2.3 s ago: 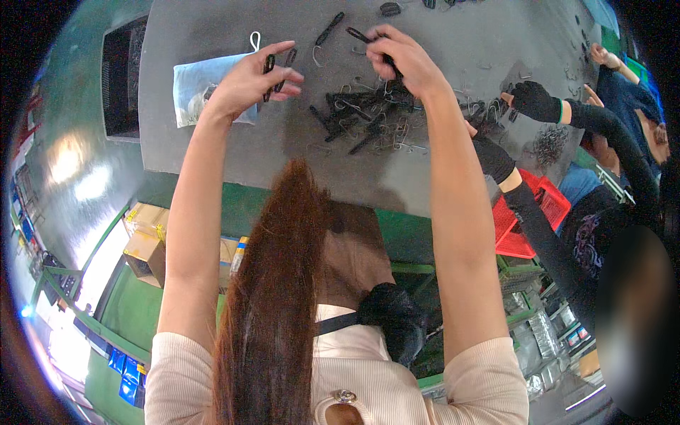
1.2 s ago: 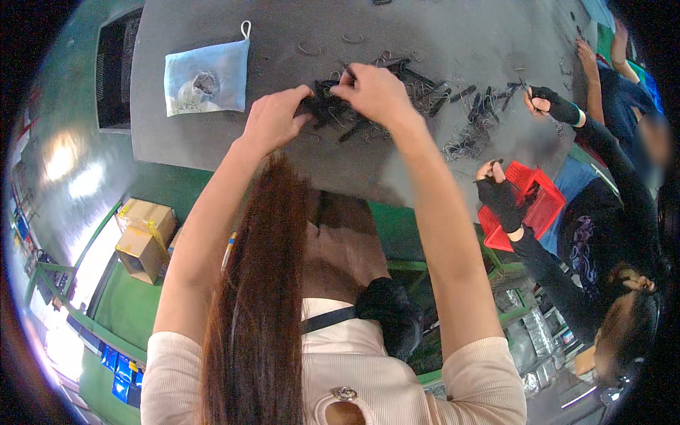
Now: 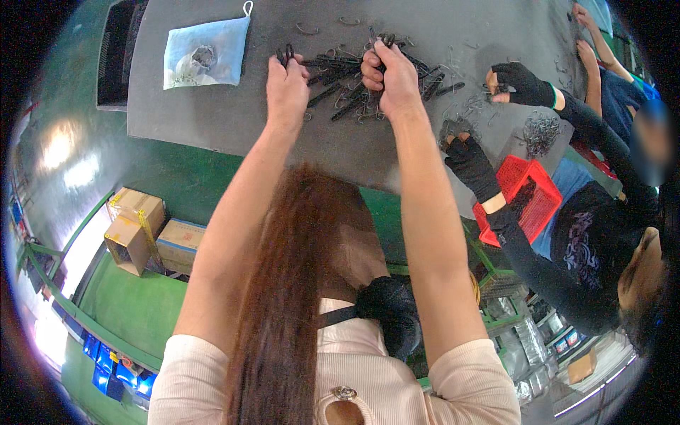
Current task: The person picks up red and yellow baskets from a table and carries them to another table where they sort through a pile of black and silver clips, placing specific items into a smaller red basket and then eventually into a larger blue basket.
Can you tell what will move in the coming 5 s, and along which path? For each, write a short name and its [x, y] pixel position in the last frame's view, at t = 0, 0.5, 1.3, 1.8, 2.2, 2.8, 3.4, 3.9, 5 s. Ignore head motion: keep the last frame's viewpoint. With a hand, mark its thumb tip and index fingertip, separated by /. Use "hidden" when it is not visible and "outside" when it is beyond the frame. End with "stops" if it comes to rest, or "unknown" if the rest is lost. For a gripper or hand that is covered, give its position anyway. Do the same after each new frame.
small bunch of long black clips: [286, 55] [289, 68] [268, 64] [365, 107] hidden hidden hidden hidden hidden
bunch of long black clips: [380, 55] [375, 41] [359, 56] [378, 110] [464, 251] hidden hidden hidden hidden
bunch of long black clips: hidden hidden hidden hidden hidden [323, 89] [294, 50] [310, 48] [348, 44]
bunch of long black clips: hidden hidden hidden hidden hidden hidden hidden [390, 64] [406, 49]
left hand: [301, 58]/[304, 59] [295, 73]/[283, 65] [280, 68]/[281, 76] [351, 125]/[353, 114] [436, 248]/[430, 230] [327, 101]/[324, 90] [302, 57]/[295, 53] [338, 55]/[334, 45] [354, 43]/[353, 44]
right hand: [376, 42]/[371, 50] [365, 48]/[368, 52] [340, 56]/[339, 61] [363, 111]/[361, 115] [466, 236]/[463, 248] [484, 239]/[488, 238] [342, 78]/[339, 73] [379, 68]/[395, 70] [402, 56]/[413, 49]

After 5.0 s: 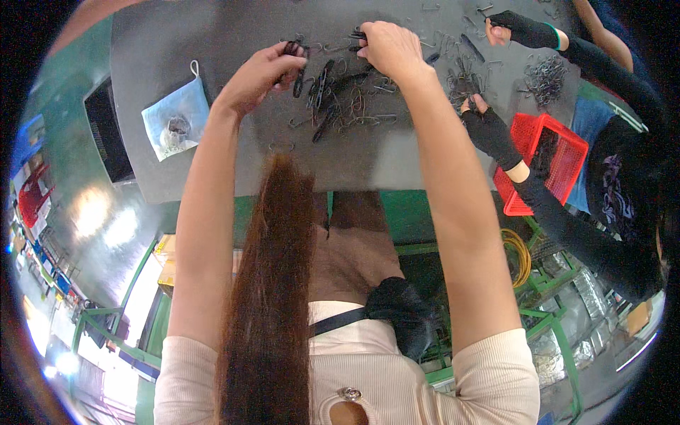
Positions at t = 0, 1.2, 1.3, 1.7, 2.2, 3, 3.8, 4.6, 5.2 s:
bunch of long black clips: [294, 64] [353, 72] [345, 69] [296, 75] [294, 47] [311, 82] [292, 84] [290, 100] [297, 91]
bunch of long black clips: [360, 39] [430, 45] [437, 53] [450, 71] [443, 69] [400, 67] [368, 78] [362, 103] [358, 114]
left hand: [298, 61]/[301, 60] [360, 81]/[346, 71] [355, 75]/[341, 68] [307, 52]/[317, 58] [314, 47]/[316, 46] [324, 70]/[330, 75] [306, 60]/[320, 65] [304, 80]/[320, 83] [314, 76]/[329, 74]
right hand: [359, 48]/[367, 36] [402, 41]/[408, 40] [408, 45]/[414, 45] [425, 73]/[433, 75] [441, 52]/[435, 55] [396, 67]/[412, 66] [338, 77]/[333, 76] [337, 92]/[337, 108] [331, 101]/[331, 111]

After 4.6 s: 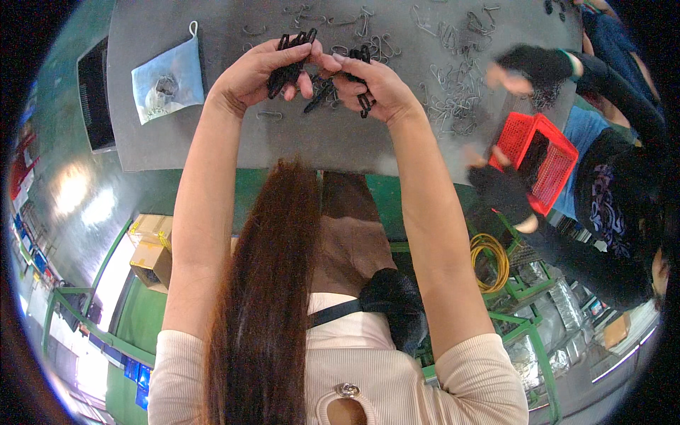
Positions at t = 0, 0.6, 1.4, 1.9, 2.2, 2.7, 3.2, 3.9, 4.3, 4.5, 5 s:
pile of metal wire hooks: [356, 79] [356, 79] [356, 79] [356, 79] [356, 79] [356, 79] [387, 61] [374, 89] [364, 89] [361, 67] [360, 105]
bunch of long black clips: [289, 64] [298, 55] [251, 91] [384, 111] [528, 151] hidden hidden hidden hidden hidden hidden
bunch of long black clips: [362, 76] [356, 89] [314, 110] [458, 173] [539, 188] hidden hidden hidden hidden hidden hidden
left hand: [308, 44]/[322, 51] [318, 41]/[333, 44] [248, 67]/[259, 67] [405, 111]/[403, 112] [527, 147]/[522, 141] [370, 48]/[360, 18] [352, 43]/[347, 11] [339, 86]/[354, 59] [311, 71]/[298, 44] [355, 80]/[349, 50] [242, 189]/[239, 184]
right hand: [338, 62]/[336, 78] [331, 72]/[329, 83] [319, 110]/[322, 101] [476, 127]/[473, 149] [547, 167]/[542, 171] [463, 138]/[489, 124] [417, 55]/[441, 38] [385, 95]/[396, 64] [419, 108]/[444, 93] [369, 76]/[386, 50] [411, 80]/[427, 54]

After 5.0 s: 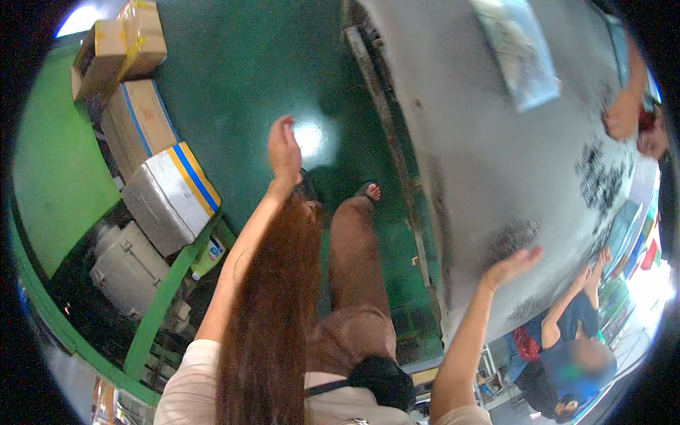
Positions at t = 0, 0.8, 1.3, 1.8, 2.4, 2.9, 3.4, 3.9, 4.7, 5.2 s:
black tray with brown rim: hidden [423, 62] [423, 62] [385, 92] [270, 157] [322, 185] [351, 214] [297, 161] [384, 74] hidden
pile of metal wire hooks: [513, 240] [513, 240] [513, 240] [513, 240] [513, 240] [510, 238] [375, 211] [308, 159] hidden hidden
left hand: [288, 126]/[291, 118] [365, 73]/[384, 74] [382, 76]/[388, 76] [356, 114]/[340, 111] [261, 197]/[258, 193] [260, 215]/[259, 204] [282, 233]/[277, 216] [252, 200]/[248, 191] [348, 122]/[344, 123] [195, 160]/[198, 163]
right hand: [524, 251]/[540, 247] [546, 278]/[558, 270] [550, 277]/[559, 268] [548, 289]/[555, 280] [534, 252]/[548, 242] [536, 220]/[542, 202] [357, 238]/[360, 221] [481, 203]/[507, 185] [488, 210]/[511, 191] [440, 214]/[467, 192]

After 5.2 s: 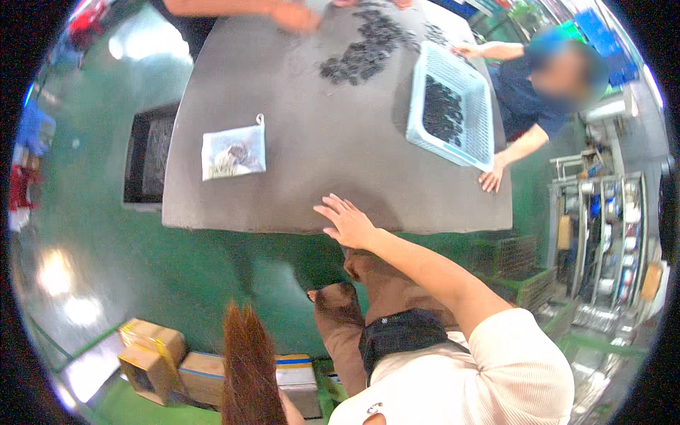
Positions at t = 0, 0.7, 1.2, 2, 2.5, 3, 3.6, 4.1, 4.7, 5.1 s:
light blue printed pouch: [234, 152] [234, 152] [234, 152] [234, 152] [234, 152] [234, 152] [215, 171] [142, 275] [162, 302] [176, 310]
pile of small silver hooks: [468, 151] [468, 151] [468, 151] [482, 179] [431, 191] [299, 159] [304, 157] [190, 156] [181, 158] [144, 164]
left hand: [260, 353]/[264, 352] [301, 171]/[304, 166] [403, 195]/[411, 191] [485, 161]/[487, 152] [425, 196]/[430, 185] [248, 139]/[254, 121] [189, 165]/[178, 178] [128, 289]/[136, 284] [143, 313]/[154, 304] [153, 321]/[164, 308]
right hand: [328, 231]/[319, 208] [396, 143]/[406, 128] [477, 222]/[485, 223] [487, 167]/[488, 159] [427, 194]/[433, 188] [435, 190]/[442, 190] [315, 167]/[334, 146] [200, 153]/[200, 127] [184, 163]/[195, 133] [201, 132]/[209, 109]

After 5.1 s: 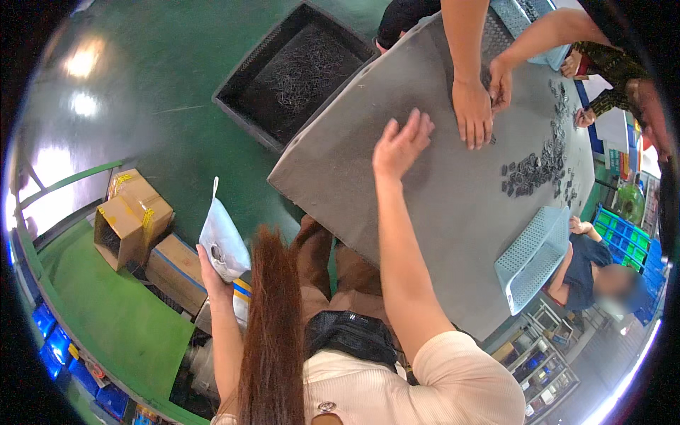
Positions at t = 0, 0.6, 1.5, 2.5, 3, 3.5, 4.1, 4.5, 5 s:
light blue printed pouch: [224, 240] [282, 207] [467, 300] stops
black oval buckle: hidden hidden hidden hidden [512, 187] [509, 186] [500, 199] [548, 273] hidden
black oval buckle: hidden hidden hidden [540, 214] [518, 216] [516, 215] [513, 222] hidden hidden
left hand: [198, 246]/[214, 232] [239, 192]/[247, 195] [454, 222]/[449, 222] [503, 201]/[507, 197] [504, 196]/[512, 192] [506, 191]/[510, 188] [497, 201]/[499, 191] [545, 268]/[551, 255] [477, 237]/[483, 229]
right hand: [392, 121]/[418, 111] [325, 156]/[324, 134] [498, 262]/[509, 252] [521, 225]/[531, 219] [511, 214]/[515, 215] [507, 211]/[510, 214] [505, 220]/[505, 223] [534, 290]/[536, 295] [494, 236]/[495, 238]

